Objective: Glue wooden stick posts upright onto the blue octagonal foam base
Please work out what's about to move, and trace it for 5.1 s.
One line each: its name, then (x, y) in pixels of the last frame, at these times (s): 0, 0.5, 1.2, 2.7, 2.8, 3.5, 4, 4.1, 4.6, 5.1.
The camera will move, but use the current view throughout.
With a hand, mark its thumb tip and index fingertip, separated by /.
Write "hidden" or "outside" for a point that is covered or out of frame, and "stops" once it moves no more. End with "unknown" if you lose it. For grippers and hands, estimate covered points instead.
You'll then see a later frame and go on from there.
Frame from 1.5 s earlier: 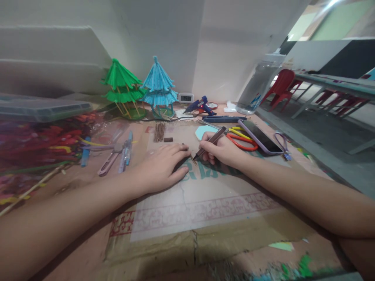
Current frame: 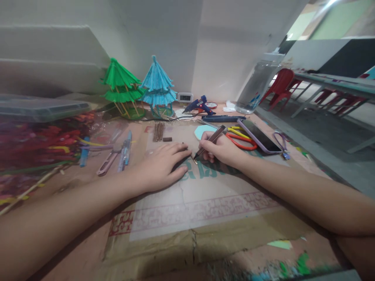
brown marker pen: (210, 142) (211, 143) (211, 141) (207, 149) (208, 148) (207, 147) (206, 148) (206, 149) (205, 150) (205, 153)
thin wooden stick: (194, 159) (193, 159) (193, 158) (185, 161) (185, 161) (183, 166) (186, 168) stops
left hand: (187, 167)/(192, 154) (187, 167)/(192, 153) (187, 167)/(190, 151) (188, 173)/(188, 157) (189, 172)/(187, 155) (180, 164)/(185, 161) (183, 161)/(188, 160) stops
right hand: (198, 144)/(204, 147) (199, 146)/(206, 149) (200, 142)/(205, 147) (195, 150)/(197, 156) (195, 147)/(198, 153) (194, 149)/(197, 151) (195, 151)/(196, 153) (195, 151)/(196, 154) (194, 153)/(196, 155) (192, 156)/(198, 159)

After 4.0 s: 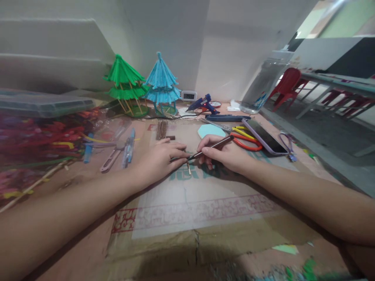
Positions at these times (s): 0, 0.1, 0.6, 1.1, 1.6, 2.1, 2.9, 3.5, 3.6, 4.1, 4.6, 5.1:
right hand: (199, 150)/(200, 152) (199, 151)/(200, 153) (198, 152)/(200, 155) (196, 156)/(201, 159) (196, 157)/(201, 160) (196, 153)/(201, 156) (195, 158)/(201, 161) (196, 154)/(202, 156) (196, 158)/(202, 159) stops

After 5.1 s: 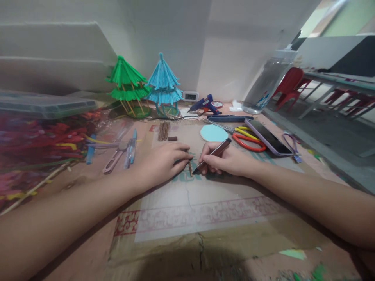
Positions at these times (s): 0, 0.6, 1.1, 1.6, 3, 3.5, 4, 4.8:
brown marker pen: (212, 155) (212, 154) (213, 154) (213, 154) (226, 135) (223, 137) (221, 139) (224, 142)
brown marker cap: (172, 138) (172, 138) (172, 138) (172, 138) hidden hidden (172, 137) (188, 147)
thin wooden stick: (190, 168) (191, 169) (191, 168) (191, 167) (186, 145) (184, 147) hidden hidden
left hand: (186, 160)/(192, 159) (187, 160)/(191, 158) (188, 160)/(191, 158) (187, 159)/(190, 155) (190, 163)/(189, 132) (188, 160)/(186, 134) (170, 135)/(170, 120) (188, 150)/(187, 150)
right hand: (199, 158)/(204, 161) (199, 157)/(203, 160) (199, 159)/(204, 162) (199, 158)/(205, 161) (213, 129)/(208, 134) (209, 134)/(204, 140) (208, 136)/(203, 141) (212, 138)/(214, 145)

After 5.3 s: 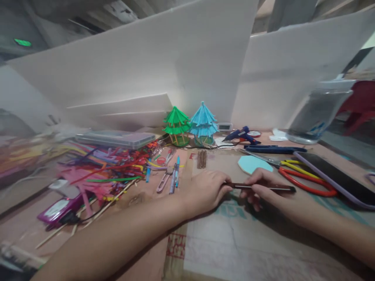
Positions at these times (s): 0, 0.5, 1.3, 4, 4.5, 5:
brown marker pen: (264, 188) (265, 189) (239, 177) (323, 196) (333, 192) (308, 201)
brown marker cap: (229, 185) (229, 186) (220, 175) hidden hidden hidden
clear plastic marker case: (114, 138) (114, 138) (114, 138) (228, 173) (229, 174) (217, 192)
left hand: (232, 188)/(229, 186) (234, 192)/(229, 186) (226, 180)/(220, 176) (201, 163)/(205, 155) (199, 156)/(201, 153) (214, 195)/(216, 173)
right hand: (247, 182)/(248, 189) (246, 188)/(247, 194) (246, 182)/(239, 181) (341, 182)/(299, 174) (356, 180)/(308, 177) (311, 182)/(311, 190)

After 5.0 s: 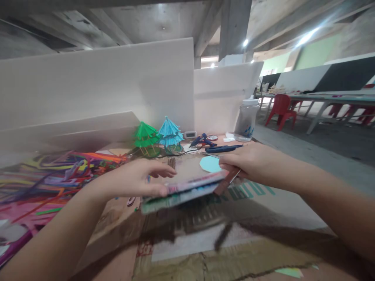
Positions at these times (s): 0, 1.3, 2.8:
brown marker pen: (229, 180) (234, 258) (227, 228)
clear plastic marker case: (185, 191) (190, 207) (191, 181)
left hand: (170, 191)/(176, 175) (172, 235)/(189, 190) (173, 157)/(177, 153)
right hand: (229, 168)/(230, 173) (224, 222)/(229, 229) (221, 200)/(225, 209)

